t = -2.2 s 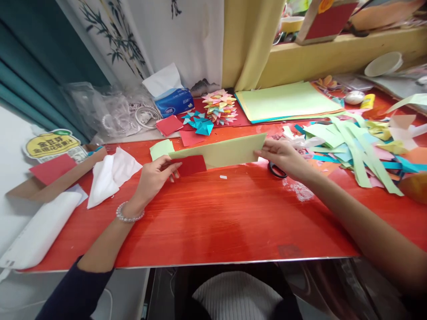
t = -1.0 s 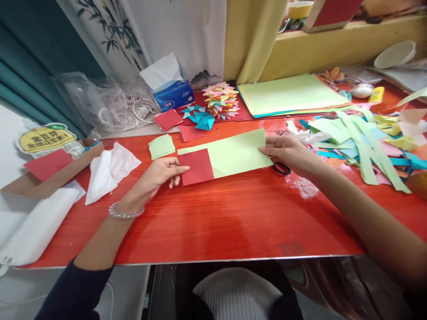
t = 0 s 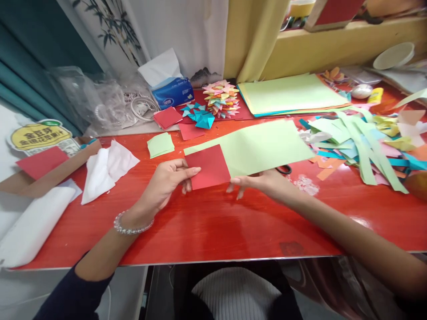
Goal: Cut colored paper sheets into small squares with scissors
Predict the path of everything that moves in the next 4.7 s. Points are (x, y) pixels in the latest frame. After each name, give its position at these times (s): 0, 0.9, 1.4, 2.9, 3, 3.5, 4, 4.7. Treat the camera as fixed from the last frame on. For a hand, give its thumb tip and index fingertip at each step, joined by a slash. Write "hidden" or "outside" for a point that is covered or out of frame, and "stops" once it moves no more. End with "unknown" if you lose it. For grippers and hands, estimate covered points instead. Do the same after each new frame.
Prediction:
red paper square template: (207, 166) (213, 170) (214, 171) (211, 175) (211, 176) (187, 162) (179, 151) (184, 157)
long light green paper sheets: (250, 150) (252, 155) (252, 156) (249, 157) (250, 157) (214, 150) (212, 130) (228, 154)
black-handled scissors: (283, 169) (283, 169) (283, 169) (283, 169) (283, 169) (283, 169) (273, 156) hidden
left hand: (201, 170)/(192, 175) (206, 173)/(197, 179) (207, 174)/(200, 180) (219, 181)/(222, 184) (219, 181)/(222, 183) (194, 166)/(194, 168) (189, 156)/(186, 162) unknown
right hand: (233, 182)/(230, 179) (228, 178)/(222, 178) (228, 179)/(224, 184) (226, 181)/(225, 192) (225, 180)/(224, 191) (273, 150)/(278, 152) (269, 167)/(278, 163) (251, 157)/(247, 148)

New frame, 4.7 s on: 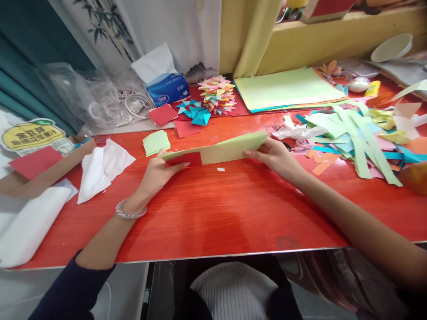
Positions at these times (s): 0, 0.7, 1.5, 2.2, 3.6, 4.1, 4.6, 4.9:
red paper square template: (179, 154) (183, 159) (186, 161) (181, 157) (170, 147) (183, 156) stops
long light green paper sheets: (223, 150) (220, 147) (222, 149) (215, 143) (208, 113) (220, 126) (219, 124) (223, 122)
black-handled scissors: hidden hidden (271, 163) (271, 163) (234, 182) (235, 179) (235, 186) (234, 186)
right hand: (246, 153)/(242, 145) (248, 148)/(242, 139) (252, 145)/(250, 145) (269, 149)/(276, 154) (235, 200)/(224, 187) (223, 190)/(219, 180) (224, 203)/(222, 195) (222, 201)/(222, 195)

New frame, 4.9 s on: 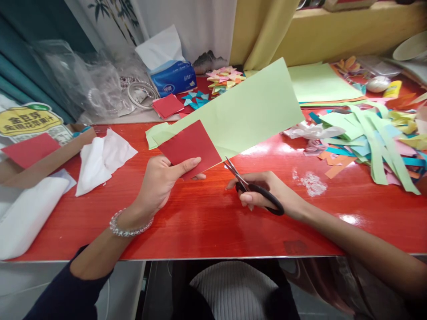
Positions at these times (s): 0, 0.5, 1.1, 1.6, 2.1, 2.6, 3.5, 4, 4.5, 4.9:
red paper square template: (190, 149) (195, 154) (198, 156) (197, 155) (196, 156) (199, 158) (203, 161) (207, 165) (209, 167) (211, 169)
long light green paper sheets: (239, 115) (245, 120) (246, 120) (246, 117) (240, 120) (242, 126) (243, 132) (235, 145) (238, 145) (243, 145)
black-handled scissors: (248, 187) (245, 187) (244, 185) (242, 184) (241, 183) (241, 184) (240, 183) (241, 181) stops
left hand: (200, 159)/(196, 166) (205, 164)/(182, 180) (208, 166)/(200, 176) (207, 164)/(200, 176) (206, 163)/(197, 179) (208, 164)/(204, 180) (212, 168)/(209, 183) (215, 171)/(213, 183) (218, 173)/(217, 186) (220, 175)/(219, 189)
right hand: (234, 203)/(231, 195) (232, 202)/(228, 196) (230, 198)/(230, 195) (229, 197)/(235, 198) (228, 195)/(232, 195) (229, 192)/(231, 195) (228, 191)/(230, 193) stops

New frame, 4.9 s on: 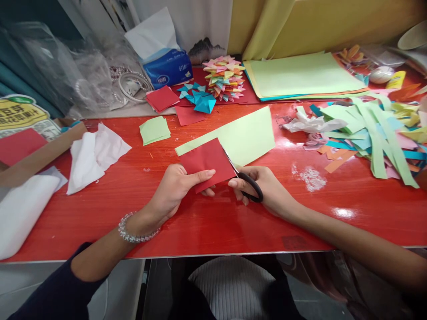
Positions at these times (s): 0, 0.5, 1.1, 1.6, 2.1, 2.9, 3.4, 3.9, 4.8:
red paper square template: (207, 164) (209, 168) (214, 174) (217, 177) (217, 207) (212, 204) (215, 166) (200, 154) (193, 150)
long light green paper sheets: (242, 139) (243, 143) (254, 146) (262, 158) stops
black-handled scissors: (240, 175) (241, 175) (241, 171) (242, 170) (252, 168) (250, 176) (273, 156) (276, 144) (245, 181)
small light green paper squares: hidden hidden hidden (208, 156) (224, 184) (223, 183) (238, 156) (226, 147) (218, 137)
left hand: (217, 171)/(216, 185) (219, 174)/(217, 188) (224, 179)/(222, 195) (223, 183)/(222, 198) (218, 215)/(221, 213) (210, 211)/(210, 214) (222, 176)/(223, 174) (213, 167)/(213, 175) (209, 164)/(210, 175)
right hand: (226, 184)/(235, 191) (226, 181)/(239, 193) (228, 176)/(239, 191) (230, 173)/(242, 188) (234, 186)/(242, 172) (230, 195)/(242, 177) (241, 165)/(260, 156) (254, 149)/(252, 142) (228, 196)/(225, 188)

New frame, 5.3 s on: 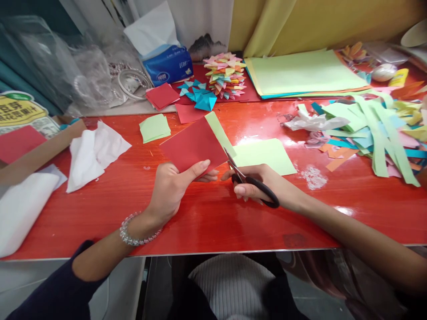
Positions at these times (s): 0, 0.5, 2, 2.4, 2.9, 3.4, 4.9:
red paper square template: (194, 148) (194, 149) (204, 158) (207, 162) (211, 164) (214, 168) (194, 149)
black-handled scissors: (245, 180) (244, 179) (243, 177) (243, 176) (243, 174) (244, 171) (221, 200)
left hand: (210, 162)/(212, 173) (210, 162)/(212, 173) (216, 168)/(220, 183) (220, 173)/(224, 186) (223, 176)/(227, 193) (226, 179)/(228, 197) (206, 160)/(207, 173)
right hand: (228, 192)/(229, 192) (228, 190)/(236, 193) (224, 183)/(241, 196) (224, 180)/(241, 195) (225, 177)/(242, 194) (227, 175)/(240, 194) (234, 207)/(214, 182)

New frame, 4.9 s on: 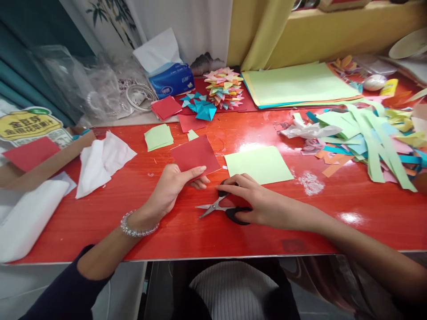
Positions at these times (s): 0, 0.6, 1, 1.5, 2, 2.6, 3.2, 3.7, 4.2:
red paper square template: (195, 157) (222, 178) (224, 173) (243, 148) (241, 148) (253, 140) (225, 195) (242, 173) (256, 153)
small light green paper squares: hidden (202, 174) (201, 175) (174, 135) (155, 135) (159, 131) stops
narrow light green paper offcuts: (193, 135) (193, 135) (193, 135) (193, 135) (193, 135) (198, 143) (212, 145) hidden hidden
left hand: (206, 168)/(208, 180) (223, 187)/(218, 190) (216, 177)/(209, 183) (172, 141)/(169, 146) (156, 136)/(151, 140) (197, 147)/(204, 139) (205, 139)/(206, 144) (392, 121)/(390, 114) (239, 122)/(232, 128)
right hand: (233, 212)/(214, 188) (229, 184)/(231, 185) (237, 172)/(239, 177) (251, 155)/(257, 162) (250, 157)/(260, 164) (261, 147)/(266, 152) (236, 188)/(246, 193) unknown

